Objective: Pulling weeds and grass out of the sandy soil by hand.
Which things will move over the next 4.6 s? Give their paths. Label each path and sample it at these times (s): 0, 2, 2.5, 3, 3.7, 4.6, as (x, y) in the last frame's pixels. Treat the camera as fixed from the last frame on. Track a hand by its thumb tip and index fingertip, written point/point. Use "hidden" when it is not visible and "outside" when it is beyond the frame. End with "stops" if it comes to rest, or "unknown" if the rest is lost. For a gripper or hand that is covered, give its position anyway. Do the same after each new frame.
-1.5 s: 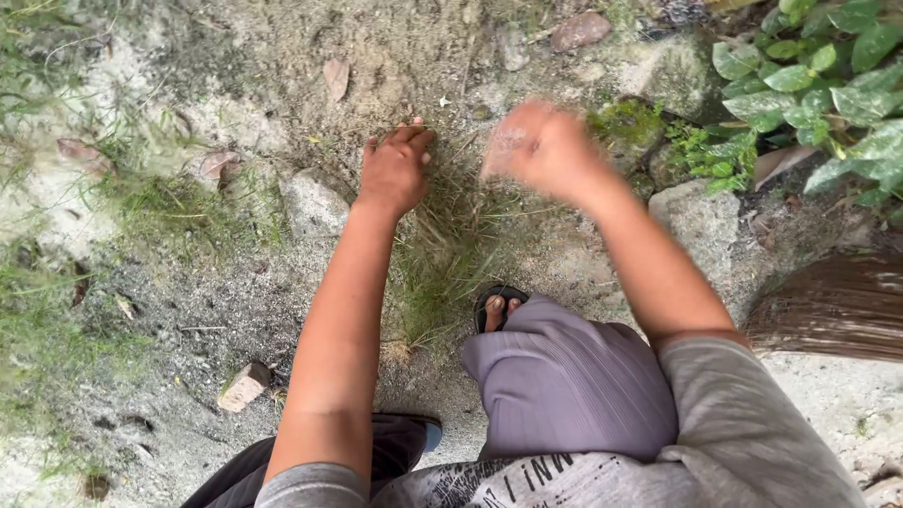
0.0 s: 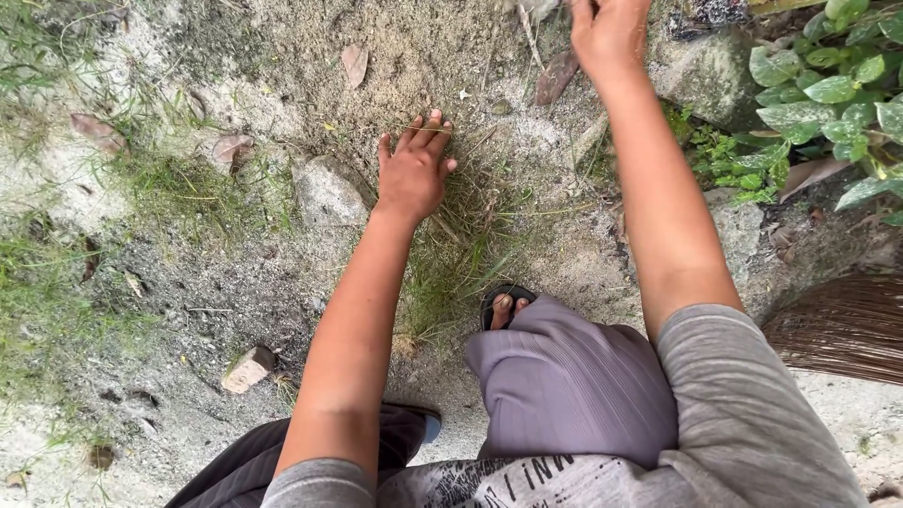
grass tuft with soil-covered roots: hidden (582, 4) (499, 4) (426, 3) (501, 77) hidden
thin pale twig: hidden (585, 73) (456, 197) (359, 290) stops
left hand: (453, 161)/(447, 124) (455, 172)/(445, 126) (455, 170)/(445, 125) (453, 172)/(443, 127) (397, 156)/(395, 131) (595, 208)/(610, 194)

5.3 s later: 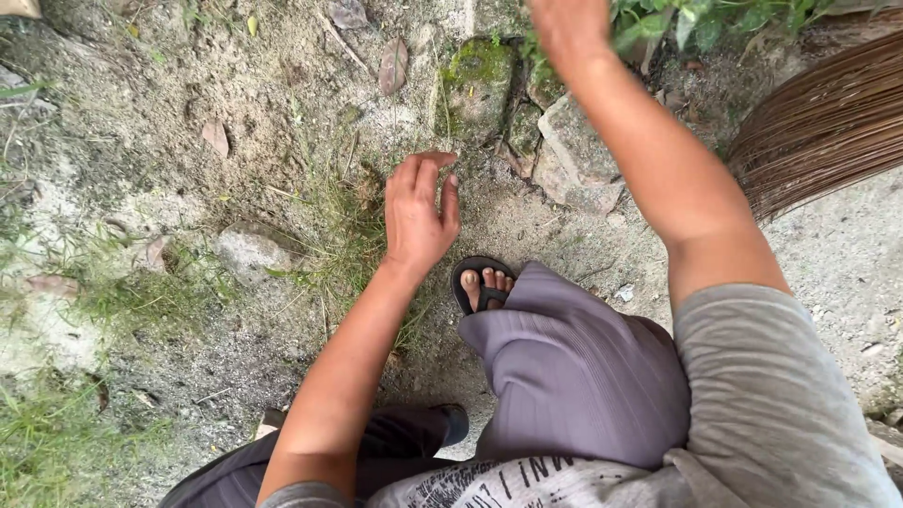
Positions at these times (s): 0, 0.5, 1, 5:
small round-leaved weed: (652, 23) (664, 26) (668, 27) (338, 235)
left hand: (449, 179)/(449, 161) (449, 190)/(449, 174) (489, 170)/(492, 155) (431, 167)/(425, 154)

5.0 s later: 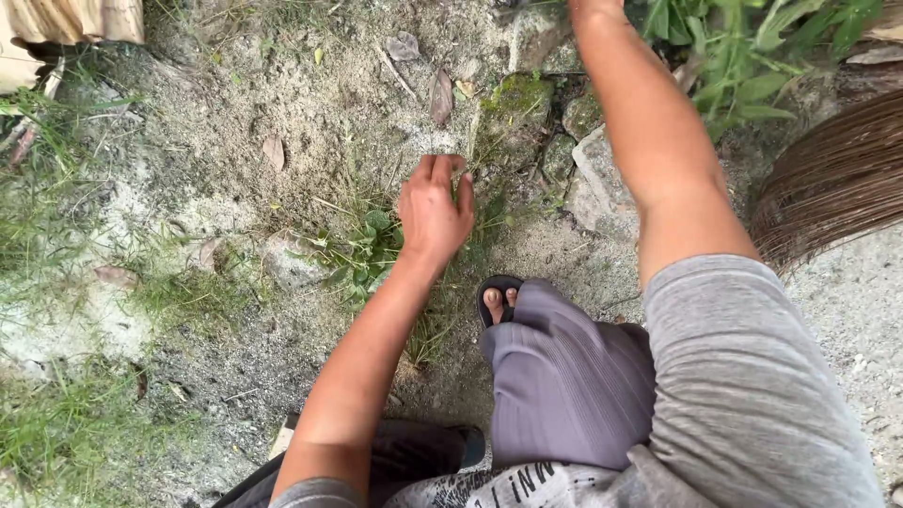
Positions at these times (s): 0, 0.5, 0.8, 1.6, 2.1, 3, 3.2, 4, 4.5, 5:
large gray rock: (293, 261) (293, 261) (293, 261) (293, 261) (293, 261) (293, 261) (268, 244) (277, 206) (343, 85) (348, 111)
tall leafy weed: hidden hidden hidden (682, 133) (544, 176) (470, 213) stops
left hand: (463, 177)/(458, 164) (463, 176)/(460, 170) (457, 180)/(453, 173) (425, 192)/(416, 186) (280, 205)/(269, 200) (253, 391)/(244, 375) (267, 369)/(263, 357) (267, 340)/(272, 334) (256, 350)/(256, 341) (243, 375)/(244, 366)

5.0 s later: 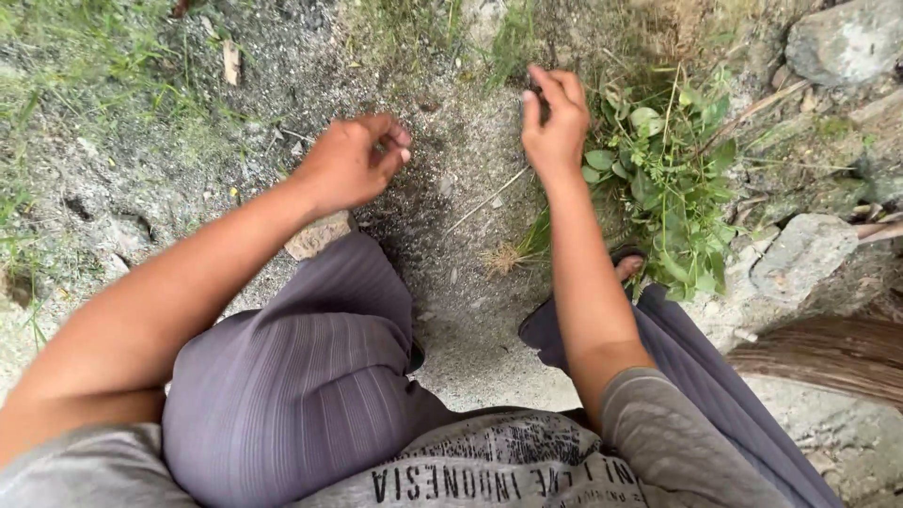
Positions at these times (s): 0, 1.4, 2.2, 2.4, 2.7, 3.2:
small green grass tuft: (512, 42) (536, 73) (549, 58) (570, 59) (585, 3) outside
left hand: (404, 160)/(403, 148) (395, 171)/(393, 163) (369, 176)/(366, 170) (367, 175)/(365, 167) (371, 171)/(368, 162) (376, 170)/(375, 165)
right hand: (532, 91)/(538, 63) (525, 88)/(528, 65) (564, 45)/(556, 49) (599, 48)/(597, 49) (560, 3)/outside outside

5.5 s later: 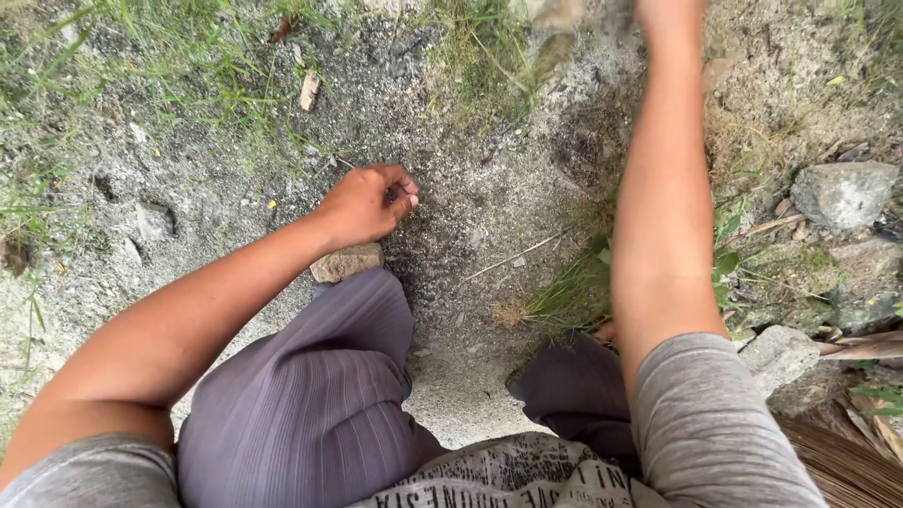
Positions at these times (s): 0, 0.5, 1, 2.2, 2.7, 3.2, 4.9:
bushy clump of fine grass: (487, 59) (487, 59) (487, 59) (532, 51) (598, 54) (632, 89) (732, 206)
left hand: (411, 203)/(410, 195) (411, 202)/(410, 195) (411, 202)/(409, 196) (422, 205)/(420, 199) (409, 215)/(409, 207) (414, 206)/(413, 197) (467, 224)/(466, 214)

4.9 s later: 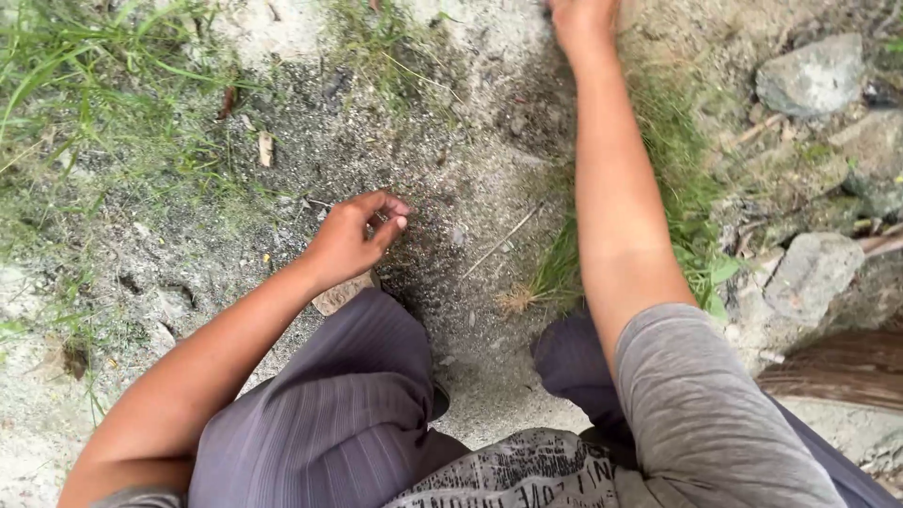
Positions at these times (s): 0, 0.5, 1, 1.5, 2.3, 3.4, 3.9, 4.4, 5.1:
left hand: (406, 224)/(405, 216) (399, 221)/(397, 214) (396, 221)/(394, 212) (383, 234)/(386, 219) (386, 243)/(396, 225) (508, 280)/(507, 263) (529, 265)/(509, 248) (459, 245)/(456, 238) (308, 299)/(297, 288)

